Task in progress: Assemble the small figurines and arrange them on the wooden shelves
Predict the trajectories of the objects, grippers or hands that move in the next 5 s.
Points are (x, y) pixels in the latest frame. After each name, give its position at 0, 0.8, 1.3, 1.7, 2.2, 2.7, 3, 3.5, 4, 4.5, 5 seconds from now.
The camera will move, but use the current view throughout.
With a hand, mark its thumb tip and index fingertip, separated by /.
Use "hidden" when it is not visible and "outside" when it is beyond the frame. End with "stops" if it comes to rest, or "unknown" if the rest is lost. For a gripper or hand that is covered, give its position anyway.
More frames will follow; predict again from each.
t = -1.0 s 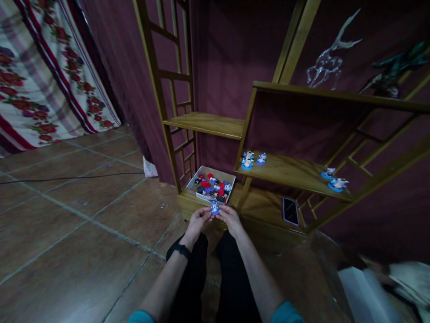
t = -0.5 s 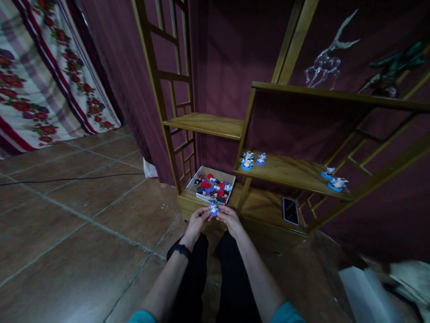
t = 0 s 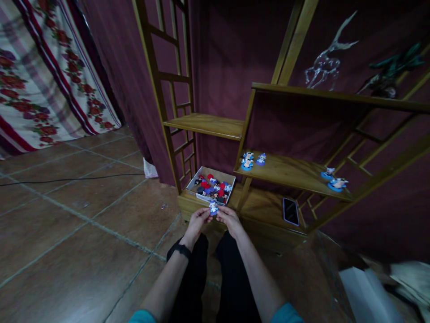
left hand: (212, 213)/(213, 211) (212, 213)/(214, 212) (212, 213)/(213, 212) (212, 213)/(212, 212) (215, 216)/(216, 209) (216, 217)/(214, 212) (216, 217)/(214, 212) (215, 216)/(214, 212) (216, 216)/(214, 212) (217, 218)/(215, 212) (218, 220)/(216, 214)

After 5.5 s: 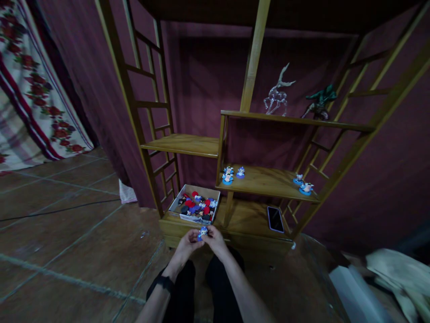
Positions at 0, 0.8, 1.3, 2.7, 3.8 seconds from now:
purple and white figurine on a round base: (202, 233) (253, 185) hidden (254, 173) (254, 176)
left hand: (205, 242)/(202, 235) (198, 238)/(197, 231) (198, 236)/(197, 231) (193, 233)/(194, 231) (177, 226)/(172, 224)
right hand: (201, 236)/(203, 232) (253, 188)/(254, 183) unknown

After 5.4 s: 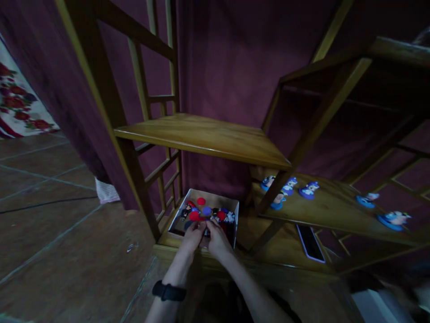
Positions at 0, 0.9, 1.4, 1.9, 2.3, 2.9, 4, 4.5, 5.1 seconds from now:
small purple and white figurine: hidden hidden (193, 219) (200, 216) (203, 222) (213, 215) (210, 219) stops
left hand: (206, 222)/(206, 222) (183, 219)/(183, 215) (191, 218)/(188, 216) (207, 218)/(204, 217) (211, 228)/(211, 222) (210, 225)/(207, 214) (207, 228)/(207, 222) stops
right hand: (202, 238)/(198, 223) (206, 225)/(203, 217) (210, 215)/(210, 215) (209, 217)/(205, 215) (208, 222)/(206, 218) (211, 217)/(212, 210) (211, 221)/(208, 214) stops

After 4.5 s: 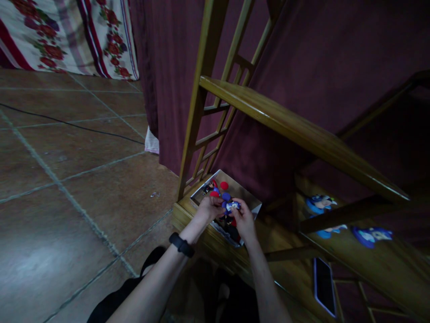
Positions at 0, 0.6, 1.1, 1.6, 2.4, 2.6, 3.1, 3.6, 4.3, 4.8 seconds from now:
small purple and white figurine: (232, 206) (233, 208) (232, 207) (229, 209) (230, 202) (232, 203) (237, 199) (234, 202) stops
round purple figurine base: (226, 207) (227, 210) (226, 208) (223, 212) (229, 208) (232, 207) (237, 209) (233, 210) (230, 204) (232, 204)
left hand: (226, 211)/(227, 205) (226, 212)/(226, 206) (228, 210)/(226, 206) (225, 211)/(223, 206) (228, 205)/(225, 202) (230, 205)/(229, 201) (237, 203)/(235, 198) (235, 204)/(234, 202) (230, 205)/(229, 197) (234, 207)/(230, 198)
right hand: (233, 209)/(232, 200) (234, 212)/(231, 203) (233, 210)/(231, 202) (230, 212)/(227, 204) (237, 204)/(234, 198) (241, 204)/(236, 198) (244, 202)/(240, 195) (238, 205)/(235, 199) (235, 205)/(234, 197) (236, 205)/(232, 202)

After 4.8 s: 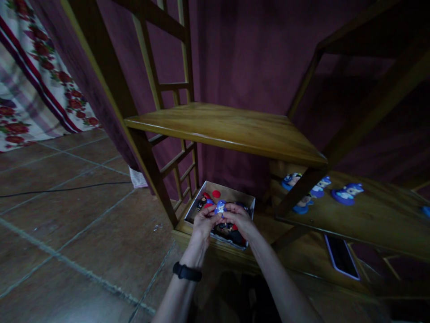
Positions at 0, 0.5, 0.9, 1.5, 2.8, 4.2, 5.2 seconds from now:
small purple and white figurine: (220, 207) (222, 208) (221, 213) (218, 207) (217, 208) (220, 209) (227, 218)
right hand: (222, 213)/(219, 211) (221, 215)/(221, 212) (221, 221)/(220, 216) (224, 209)/(221, 206) (221, 213)/(219, 200) (223, 213)/(221, 208) (224, 221)/(222, 206)

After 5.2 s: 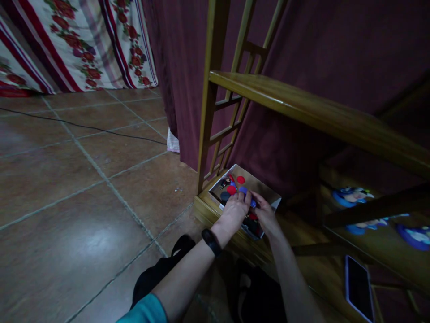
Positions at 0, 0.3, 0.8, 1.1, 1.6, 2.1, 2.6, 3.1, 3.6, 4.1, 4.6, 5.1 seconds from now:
small purple and white figurine: (253, 204) (255, 207) (259, 210) (259, 211) (249, 198) (254, 199) (256, 202) (255, 202) (251, 196) stops
round purple figurine base: hidden hidden hidden hidden (244, 201) (248, 200) (251, 207) (251, 207) (250, 203) (247, 204) (248, 205) (251, 206)
left hand: (245, 204)/(251, 193) (247, 207)/(253, 195) (250, 210)/(257, 198) (250, 210)/(257, 198) (252, 210)/(251, 205) (252, 207)/(248, 197) (250, 207)/(250, 204) (249, 204)/(248, 202) (248, 200)/(248, 198) (247, 199)/(247, 199) (247, 201)/(247, 199) (249, 199)/(250, 195)
right hand: (248, 206)/(250, 192) (251, 210)/(252, 194) (255, 214)/(256, 197) (255, 215)/(256, 197) (253, 203)/(251, 196) (252, 204)/(251, 197) (253, 207)/(252, 202) (253, 205)/(251, 200) (258, 200)/(255, 196) (255, 201)/(252, 197) (253, 201)/(252, 197) (258, 199)/(255, 194)

